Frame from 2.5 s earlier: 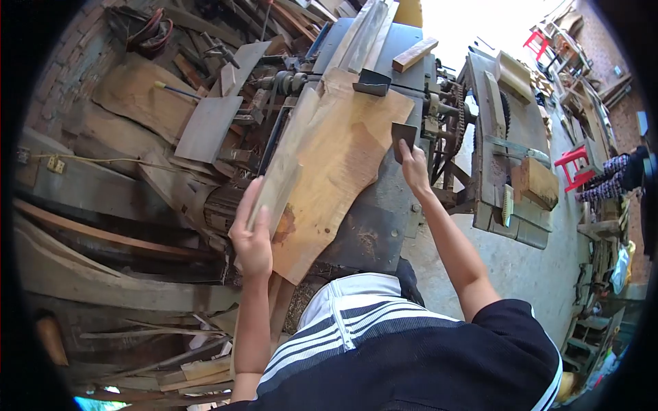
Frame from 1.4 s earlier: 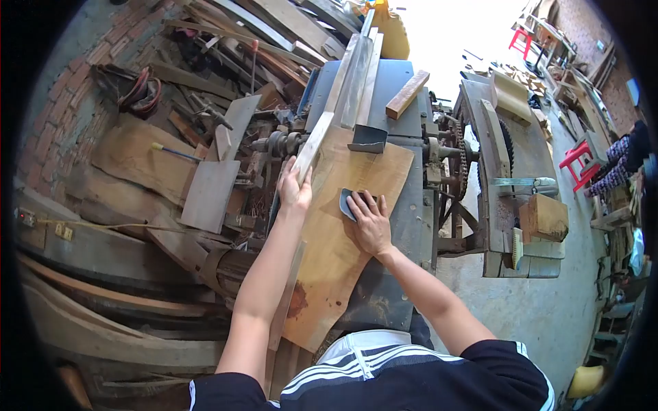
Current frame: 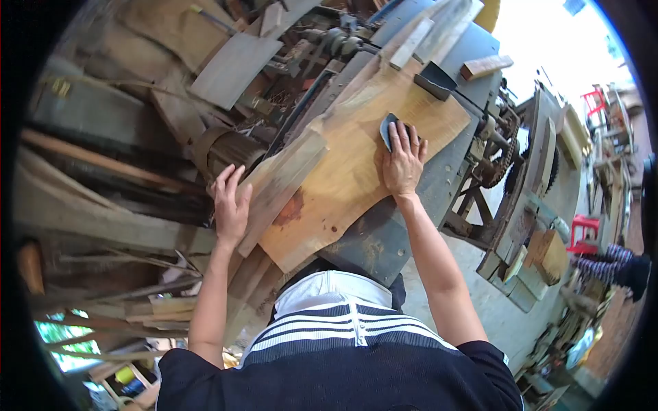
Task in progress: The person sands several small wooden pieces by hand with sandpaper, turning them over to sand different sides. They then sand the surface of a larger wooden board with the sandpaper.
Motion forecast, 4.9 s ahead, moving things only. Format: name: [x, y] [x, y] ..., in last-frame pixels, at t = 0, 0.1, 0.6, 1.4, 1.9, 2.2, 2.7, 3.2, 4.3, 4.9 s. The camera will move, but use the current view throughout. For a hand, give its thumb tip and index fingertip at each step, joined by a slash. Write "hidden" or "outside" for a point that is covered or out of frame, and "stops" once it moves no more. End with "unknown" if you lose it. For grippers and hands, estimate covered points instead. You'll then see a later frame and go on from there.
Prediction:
folded blue-gray sandpaper: [391, 130] [389, 130] [394, 125] [404, 142] [309, 191] [367, 146] [340, 162] [322, 176] [288, 207] [355, 159]
short pale wooden strip: [283, 191] [283, 191] [268, 197] [335, 180] [344, 171] [335, 173] [336, 176] [339, 176] [345, 173] [338, 179]
left hand: [250, 186]/[243, 166] [250, 212]/[239, 192] [244, 235]/[230, 221] [294, 208]/[287, 180] [272, 178]/[293, 172] [274, 180]/[293, 173] [270, 187]/[293, 182] [274, 189]/[298, 182] [271, 190]/[294, 186] [272, 191]/[301, 188]
right hand: [388, 149]/[393, 124] [387, 149]/[391, 124] [392, 140]/[396, 122] [402, 156]/[409, 137] [335, 202]/[332, 172] [370, 168]/[372, 144] [347, 185]/[349, 159] [336, 197]/[336, 171] [312, 219]/[301, 193] [354, 188]/[360, 162]

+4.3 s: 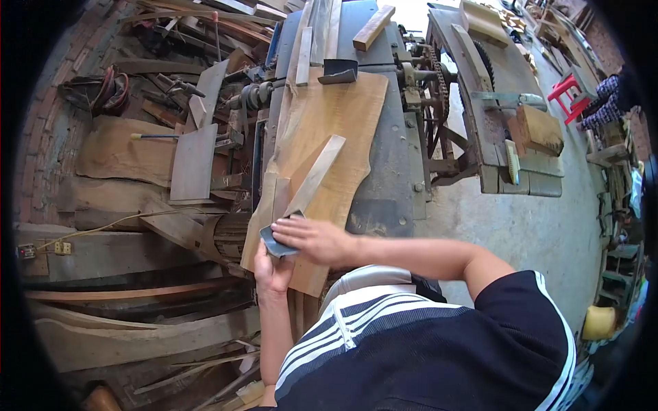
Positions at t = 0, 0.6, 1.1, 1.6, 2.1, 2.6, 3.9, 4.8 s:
folded blue-gray sandpaper: [278, 238] [307, 172] [312, 165] [300, 188] [310, 162] [342, 104] [282, 237] [283, 236]
short pale wooden strip: [309, 188] [306, 196] [306, 195] [307, 195] [309, 197] [296, 190] [307, 185] [305, 188]
left hand: [263, 235]/[277, 221] [263, 235]/[282, 219] [262, 233]/[282, 218] [266, 234]/[284, 220] [267, 236]/[283, 224] [284, 233]/[278, 209] [266, 232]/[281, 220] [268, 234]/[281, 222]
right hand: [303, 238]/[280, 222] [322, 194]/[311, 172] [327, 186]/[313, 167] [322, 206]/[304, 183] [326, 185]/[312, 165] [344, 114]/[344, 112] [306, 241]/[283, 223] [306, 234]/[284, 222]

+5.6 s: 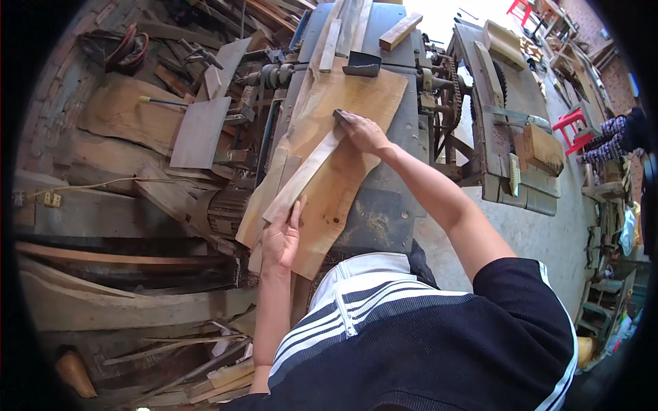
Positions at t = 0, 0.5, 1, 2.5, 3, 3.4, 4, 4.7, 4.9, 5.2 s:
folded blue-gray sandpaper: [340, 116] [279, 183] [283, 203] [296, 217] [348, 97] [335, 113] [335, 113] [338, 114] [348, 122] [349, 128]
short pale wooden strip: [305, 173] [312, 159] [314, 163] [333, 174] [299, 153] [317, 50] [325, 54] stops
short pale wooden strip: [270, 192] [270, 192] [270, 192] [270, 192] [270, 192] [270, 192] [270, 192] [257, 225] [251, 225] [267, 200]
left hand: [278, 205]/[284, 194] [294, 201]/[293, 189] [293, 210]/[297, 206] [297, 214]/[303, 210] [269, 195]/[282, 184] [301, 67]/[306, 66] [297, 100]/[299, 90] [258, 267]/[243, 264] [244, 258]/[236, 260] [263, 225]/[251, 215]
right hand: [342, 125]/[339, 114] [311, 190]/[284, 171] [308, 201]/[286, 186] [327, 213]/[301, 198] [358, 115]/[351, 97] [340, 127]/[338, 108] [343, 128]/[339, 105] [339, 122]/[336, 111] [349, 128]/[344, 115] [355, 137]/[352, 123]

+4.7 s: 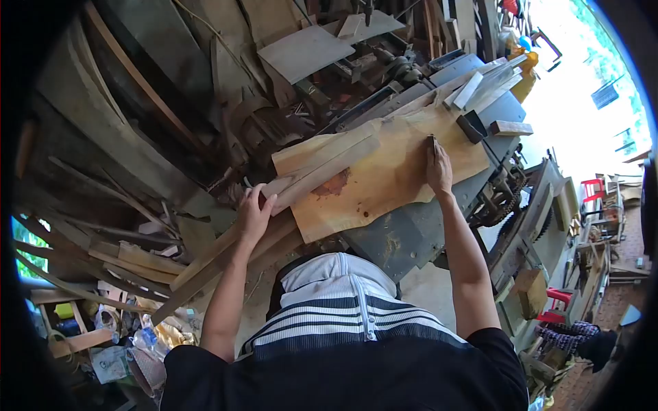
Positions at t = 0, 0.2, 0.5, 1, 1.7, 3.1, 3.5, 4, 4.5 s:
folded blue-gray sandpaper: [433, 143] [436, 156] [432, 160] [435, 158] [414, 148] [441, 158] [440, 158] [434, 158] [417, 167]
short pale wooden strip: [314, 162] [322, 157] [340, 150] [363, 158] [383, 170] [397, 175] [394, 181] [397, 177] [399, 177]
left hand: [274, 195]/[262, 181] [275, 178]/[267, 173] [314, 167]/[310, 150] [331, 187]/[328, 164] [353, 162]/[355, 145] [372, 171]/[368, 144] [365, 182]/[363, 156] [370, 171]/[367, 146] [367, 161]/[359, 139]
right hand: [429, 150]/[432, 140] [434, 161]/[437, 148] [432, 170]/[436, 159] [433, 171]/[437, 161] [405, 174]/[413, 152] [429, 171]/[437, 152] [428, 172]/[433, 155] [423, 177]/[429, 159] [422, 184]/[426, 165]

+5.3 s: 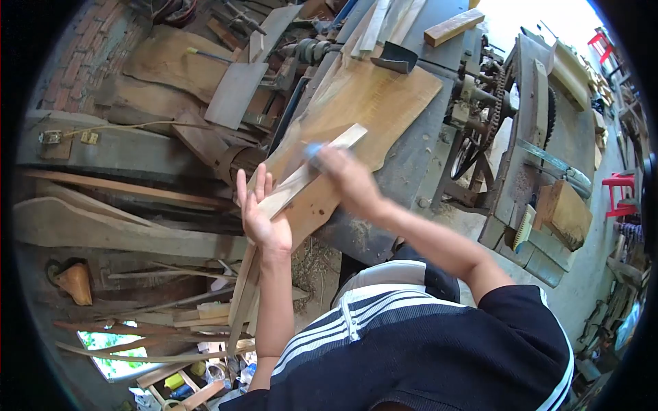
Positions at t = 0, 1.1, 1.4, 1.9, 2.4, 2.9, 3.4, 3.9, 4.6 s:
folded blue-gray sandpaper: [314, 154] [371, 99] [357, 125] [299, 181] [309, 158] [345, 132] [360, 121] [352, 116] [289, 182]
short pale wooden strip: [306, 174] [314, 170] [308, 170] [314, 167] [316, 173] [316, 171] [315, 172] [314, 175] [320, 162]
left hand: [247, 193]/[242, 172] [288, 209]/[288, 184] [283, 190]/[274, 165] [260, 187]/[248, 167] [248, 200]/[253, 181] [251, 191]/[251, 175] [290, 201]/[245, 169] [301, 204]/[296, 191] [289, 198]/[290, 191]
right hand: [331, 174]/[320, 154] [369, 110]/[368, 113] [362, 135]/[360, 122] [325, 189]/[311, 165] [331, 180]/[315, 159] [345, 157]/[341, 135] [361, 134]/[360, 120] [355, 134]/[351, 118] [318, 185]/[298, 165]

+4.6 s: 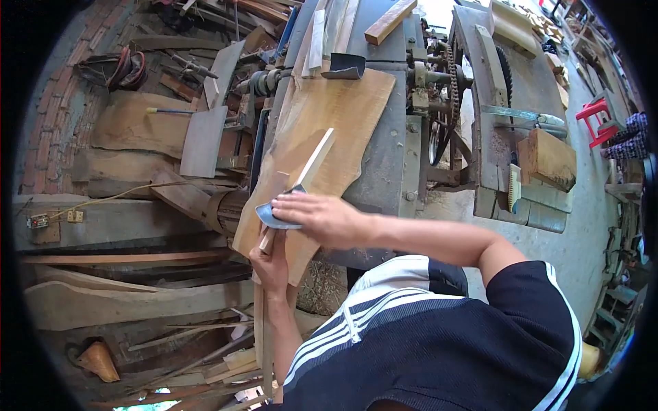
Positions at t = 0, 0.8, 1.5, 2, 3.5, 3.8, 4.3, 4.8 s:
folded blue-gray sandpaper: [276, 213] [339, 134] [309, 135] [292, 184] [309, 159] [322, 134] [310, 155] [302, 186]
short pale wooden strip: [299, 186] [309, 210] [295, 205] [305, 180] [302, 196] [305, 197] [305, 191] [309, 190]
left hand: [280, 229]/[279, 222] [268, 236]/[273, 231] [282, 234]/[282, 223] [289, 223]/[287, 214] [289, 237]/[293, 230] [287, 236]/[292, 225] [285, 232]/[287, 221] [289, 234]/[292, 224]
right hand: [304, 208]/[279, 195] [342, 144]/[340, 128] [316, 146]/[307, 130] [316, 190]/[295, 171] [322, 176]/[308, 161] [330, 151]/[324, 131] [320, 172]/[311, 149] [319, 183]/[308, 165]

